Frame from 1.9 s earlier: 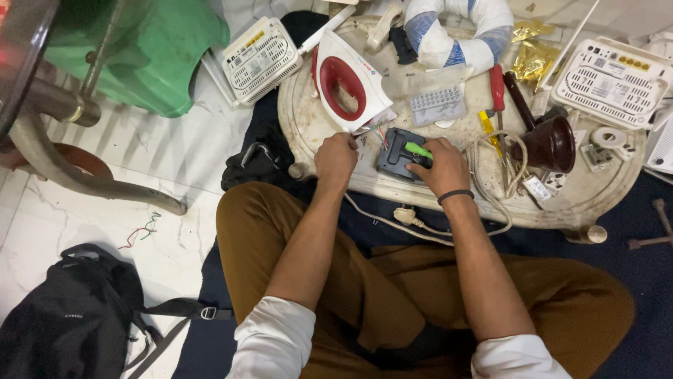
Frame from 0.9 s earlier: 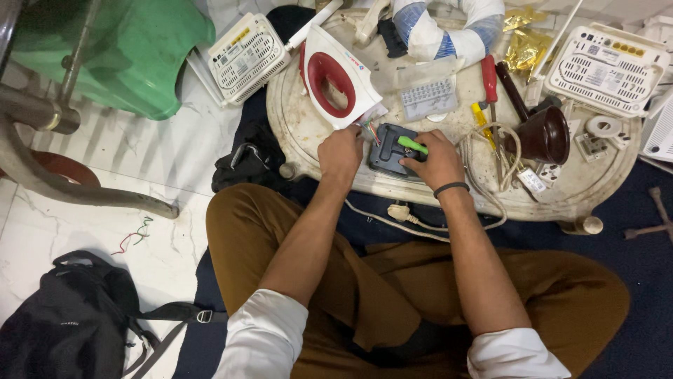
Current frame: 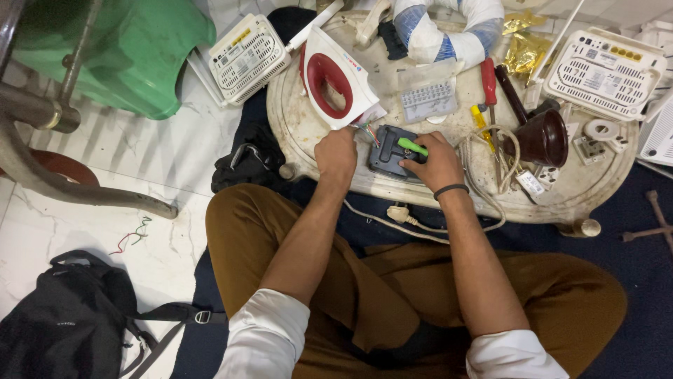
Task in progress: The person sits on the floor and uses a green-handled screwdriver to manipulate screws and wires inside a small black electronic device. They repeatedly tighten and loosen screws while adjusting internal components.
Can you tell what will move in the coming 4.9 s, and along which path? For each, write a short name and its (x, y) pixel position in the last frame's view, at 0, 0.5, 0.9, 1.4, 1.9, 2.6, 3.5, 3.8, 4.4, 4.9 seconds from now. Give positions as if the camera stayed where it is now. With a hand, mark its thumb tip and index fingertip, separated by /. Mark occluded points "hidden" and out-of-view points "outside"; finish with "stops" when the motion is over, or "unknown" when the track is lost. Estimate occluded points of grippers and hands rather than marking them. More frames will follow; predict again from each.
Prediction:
green-handled screwdriver: (412, 146) (413, 147) (415, 139) (405, 153) (388, 161) (382, 163) (384, 158) (393, 148) (410, 138) (404, 140)
left hand: (351, 142)/(349, 139) (346, 142)/(345, 144) (376, 151)/(379, 152) (382, 155)/(386, 155) (367, 160)/(365, 157) (367, 157)/(367, 153) (374, 165)/(373, 154) stops
right hand: (402, 165)/(415, 144) (402, 165)/(415, 144) (402, 152)/(416, 133) (393, 157)/(399, 145) (386, 165)/(386, 154) (384, 167)/(381, 157) (378, 166)/(384, 153) (383, 155)/(392, 142) (396, 143)/(394, 138) (390, 146)/(391, 141)

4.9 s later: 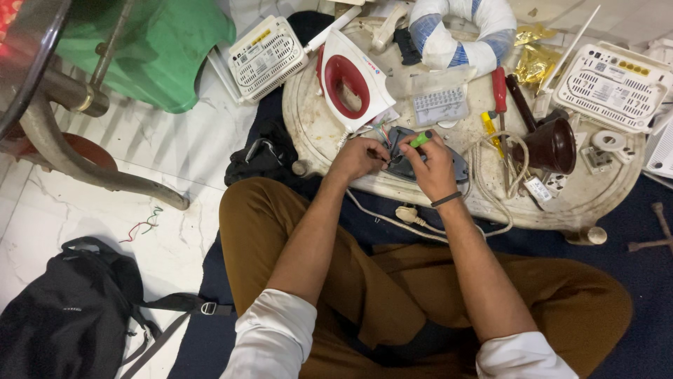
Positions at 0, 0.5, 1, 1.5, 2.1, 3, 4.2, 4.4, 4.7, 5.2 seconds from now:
green-handled screwdriver: (417, 141) (415, 142) (410, 147) (401, 149) (408, 145) (400, 140) (405, 139) (406, 139) (403, 145) (408, 145)
right hand: (403, 147)/(404, 142) (402, 148)/(403, 144) (398, 153)/(393, 141) (391, 159)/(391, 150) (390, 152)/(405, 147) (394, 150)/(396, 126) (401, 146)/(414, 133) (401, 148)/(414, 114) (403, 149)/(398, 127) (399, 157)/(409, 129)

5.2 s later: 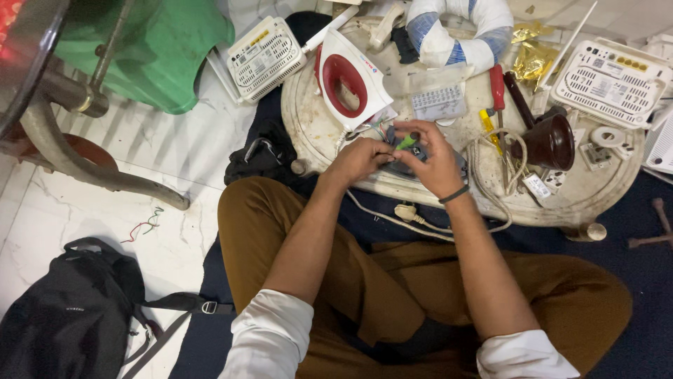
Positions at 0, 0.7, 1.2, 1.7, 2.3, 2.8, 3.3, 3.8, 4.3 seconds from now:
right hand: (397, 155)/(406, 127) (388, 162)/(392, 126) (392, 148)/(404, 132) (405, 149)/(395, 129) (397, 147)/(392, 120) (391, 148)/(402, 129) (397, 148)/(396, 132) (392, 155)/(400, 120) (401, 145)/(395, 128)

